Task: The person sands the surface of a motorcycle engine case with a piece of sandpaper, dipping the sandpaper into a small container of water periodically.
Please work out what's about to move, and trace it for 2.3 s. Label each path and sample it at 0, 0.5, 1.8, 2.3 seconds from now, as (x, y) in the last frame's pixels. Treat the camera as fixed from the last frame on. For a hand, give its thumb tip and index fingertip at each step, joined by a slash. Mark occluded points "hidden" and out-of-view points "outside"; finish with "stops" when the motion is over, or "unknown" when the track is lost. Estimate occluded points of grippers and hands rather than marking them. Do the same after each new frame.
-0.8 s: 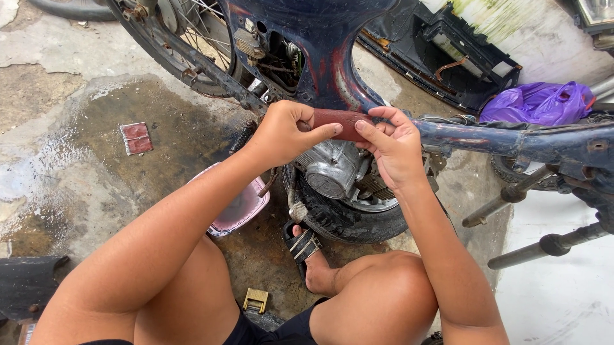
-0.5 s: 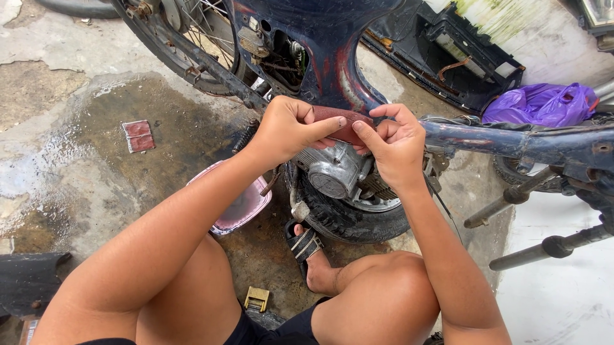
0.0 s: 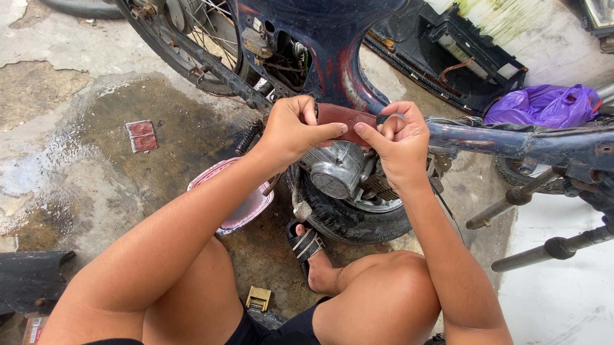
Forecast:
folded reddish-brown sandpaper: (346, 124) (340, 138) (326, 160) (233, 194)
left hand: (339, 127)/(313, 130) (333, 147)/(335, 122) (321, 156)/(328, 147) (229, 192)/(236, 183)
right hand: (362, 124)/(385, 114) (351, 142)/(355, 128) (327, 167)/(326, 153) (236, 197)/(234, 189)

